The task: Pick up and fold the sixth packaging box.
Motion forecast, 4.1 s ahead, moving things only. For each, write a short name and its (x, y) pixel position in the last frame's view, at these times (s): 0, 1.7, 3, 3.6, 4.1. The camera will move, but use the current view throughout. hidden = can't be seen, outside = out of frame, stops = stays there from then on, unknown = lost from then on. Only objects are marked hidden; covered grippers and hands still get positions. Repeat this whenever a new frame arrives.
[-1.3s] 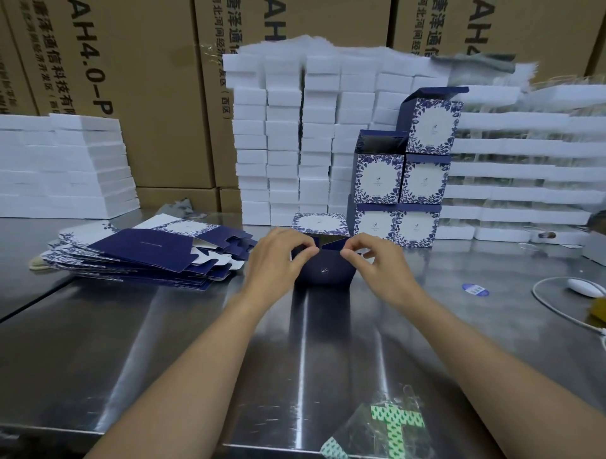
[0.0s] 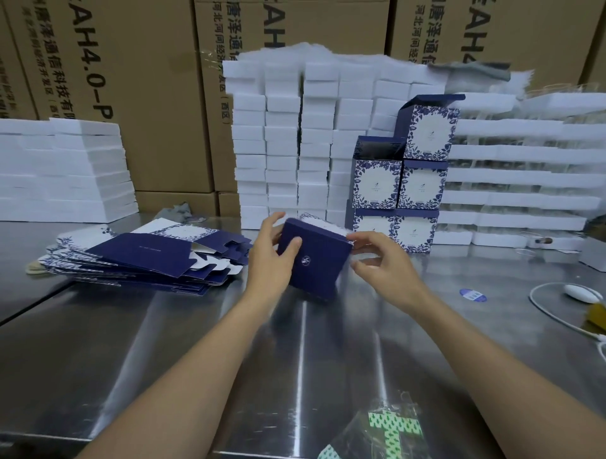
navy and white floral packaging box: (314, 256) hidden (379, 135) stops

